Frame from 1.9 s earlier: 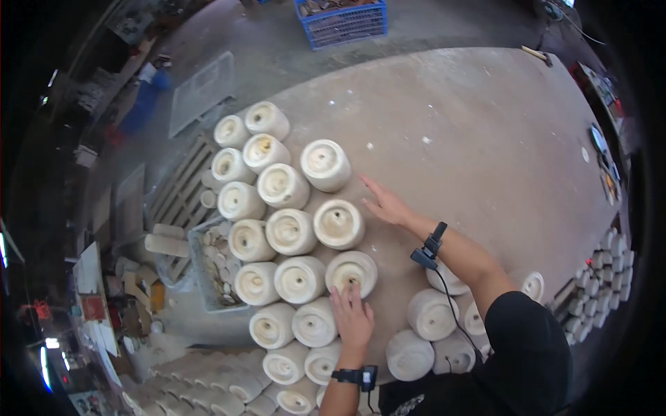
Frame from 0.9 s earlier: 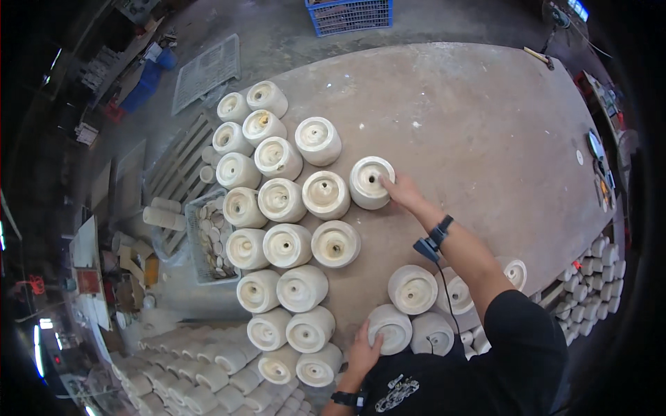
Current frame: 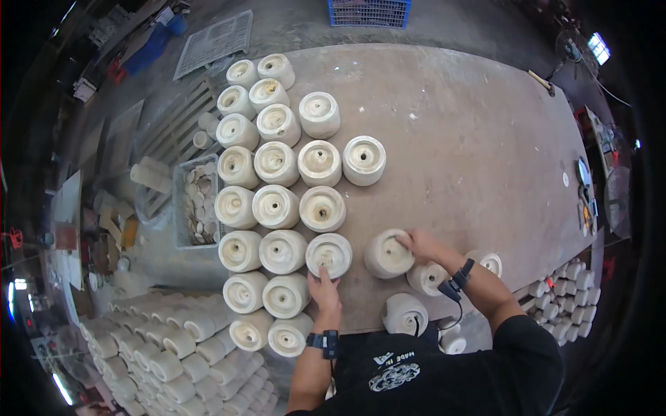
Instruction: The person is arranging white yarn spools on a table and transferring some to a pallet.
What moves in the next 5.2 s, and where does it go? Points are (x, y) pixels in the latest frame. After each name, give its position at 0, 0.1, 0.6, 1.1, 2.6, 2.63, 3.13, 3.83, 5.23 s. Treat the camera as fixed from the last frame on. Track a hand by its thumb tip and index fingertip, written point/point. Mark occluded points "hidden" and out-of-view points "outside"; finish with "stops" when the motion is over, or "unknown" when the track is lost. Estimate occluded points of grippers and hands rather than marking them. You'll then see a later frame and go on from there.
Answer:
white cylindrical spool: (390, 254) (383, 232) (371, 198) stops
white cylindrical spool: (406, 315) (406, 315) (405, 315) (355, 307) (331, 297) (332, 296) (334, 294) (333, 286) (333, 279)
white cylindrical spool: (429, 277) (429, 277) (431, 273) (400, 259) (379, 242) stops
white cylindrical spool: (484, 265) (484, 265) (484, 265) (484, 265) (411, 285) (406, 286) (393, 289) (380, 283) (380, 279)
left hand: (321, 267)/(317, 262) (323, 267)/(318, 263) (400, 316)/(389, 294) (350, 315)/(350, 306) (323, 300)/(322, 292) (326, 299)/(325, 291) (337, 300)/(337, 287) (329, 295)/(330, 283) (327, 278)/(329, 270)
right hand: (395, 240)/(400, 243) (394, 220)/(399, 224) (425, 254)/(432, 228) (412, 253)/(410, 245) (426, 282)/(429, 262) (422, 281)/(425, 262) (400, 291)/(405, 277) (381, 293)/(384, 277) (376, 283)/(377, 269)

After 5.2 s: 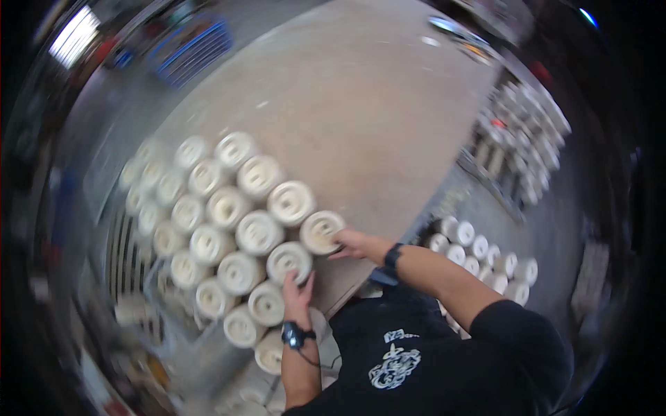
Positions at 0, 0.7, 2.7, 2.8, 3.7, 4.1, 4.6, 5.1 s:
white cylindrical spool: hidden hidden (384, 209) (381, 211) (157, 302) (210, 313) (342, 173) (333, 190)
white cylindrical spool: hidden hidden (445, 261) (444, 260) (556, 194) (466, 120) (361, 153) (370, 151)
left hand: (294, 270)/(294, 263) (375, 269)/(372, 272) (381, 241)/(352, 196) (378, 243)/(346, 199) (186, 317)/(111, 296) (244, 338)/(164, 308) (360, 196)/(325, 165) (353, 205)/(316, 185)
right hand: (331, 241)/(326, 231) (431, 304)/(437, 307) (436, 272)/(454, 252) (435, 273)/(453, 253) (568, 200)/(564, 173) (481, 118)/(458, 96) (365, 135)/(365, 135) (373, 147)/(374, 148)

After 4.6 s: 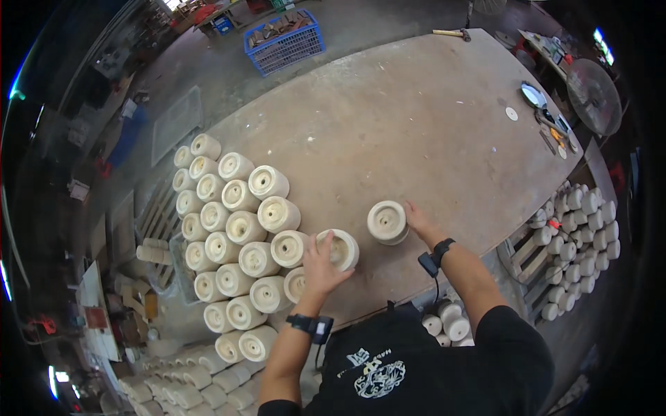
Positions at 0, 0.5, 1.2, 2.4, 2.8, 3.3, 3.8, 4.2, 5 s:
white cylindrical spool: (336, 251) (335, 253) (326, 286) (351, 243) stops
white cylindrical spool: (387, 223) (394, 226) (384, 251) (389, 244) stops
left hand: (351, 272)/(331, 233) (352, 270)/(326, 239) (346, 303)/(322, 267) (317, 335)/(311, 316) outside/(200, 412) (97, 381)/(86, 352) (119, 372)/(114, 337) (284, 415)/(285, 403) outside/(291, 403)
right hand: (400, 205)/(405, 202) (401, 222)/(406, 220) (397, 251)/(400, 260) (390, 240)/(372, 226) (443, 203)/(436, 190) (615, 261)/(615, 238) (570, 307)/(570, 234) (454, 390)/(458, 356) outside

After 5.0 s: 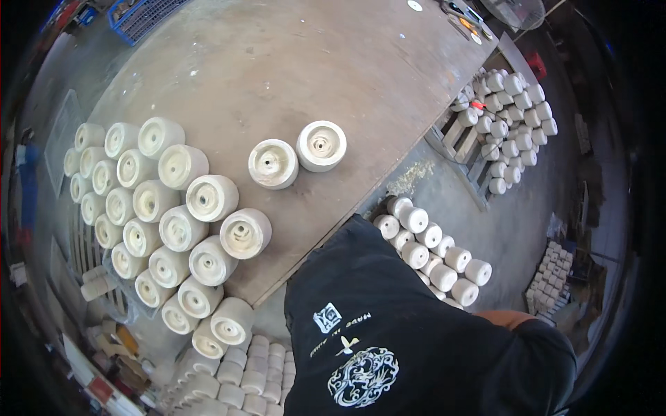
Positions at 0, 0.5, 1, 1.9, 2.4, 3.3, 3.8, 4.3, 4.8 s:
white cylindrical spool: (274, 163) (274, 163) (274, 163) (191, 83) (102, 70) (97, 108) stops
white cylindrical spool: (322, 146) (322, 146) (322, 146) (234, 91) (110, 98) (102, 133) (101, 130) stops
left hand: (314, 381)/(300, 367) (315, 409)/(304, 387) (169, 217)/(155, 203) (178, 209)/(158, 203) (183, 209)/(165, 206) (185, 214)/(165, 210) stops
right hand: (440, 343)/(434, 332) (480, 300)/(497, 278) (323, 145)/(297, 156) (244, 79)/(226, 77) (122, 74)/(120, 60) (110, 112)/(107, 102) (119, 109)/(115, 100) (116, 118)/(118, 101) (102, 105)/(108, 88)

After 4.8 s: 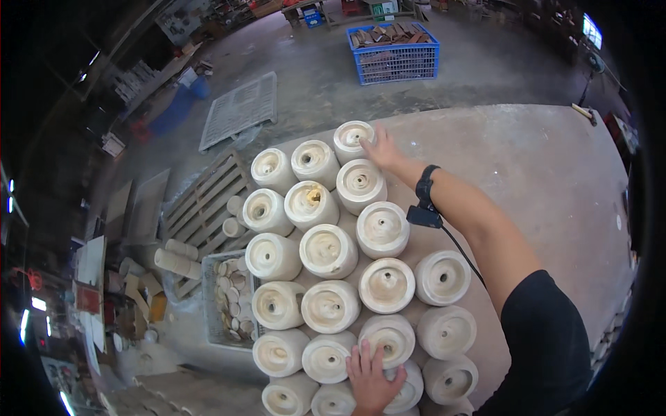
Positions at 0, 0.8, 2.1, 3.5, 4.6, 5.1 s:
white cylindrical spool: (354, 141) (348, 142) (368, 135) (369, 139) (357, 139) (357, 139)
right hand: (358, 143)/(370, 128) (358, 153)/(361, 135) (368, 163)/(367, 143) (371, 135)/(393, 125) (390, 219)/(393, 218) (385, 216)/(385, 212)

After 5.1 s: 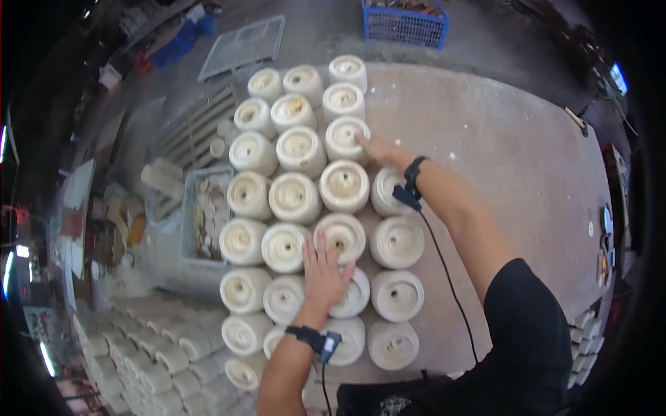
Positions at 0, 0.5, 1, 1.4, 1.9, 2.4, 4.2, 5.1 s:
white cylindrical spool: (346, 292) (346, 292) (344, 281) stops
white cylindrical spool: (342, 340) (342, 340) (342, 325) (341, 324) (338, 319) (341, 300) (345, 351) (348, 354)
white cylindrical spool: (393, 344) (393, 344) (393, 344) (384, 343) (382, 335) (387, 316) (399, 310) (399, 310)
left hand: (349, 265)/(334, 251) (334, 374)/(324, 359) (355, 346)/(349, 336) (343, 344)/(342, 334) (351, 349)/(342, 339) (392, 411)/(386, 414) (375, 403)/(368, 404) outside
right hand: (352, 138)/(354, 139) (380, 310)/(365, 293) (368, 298)/(355, 287) (386, 333)/(379, 311) (396, 343)/(377, 318) (399, 311)/(377, 293) (369, 349)/(360, 343) (420, 393)/(407, 386)

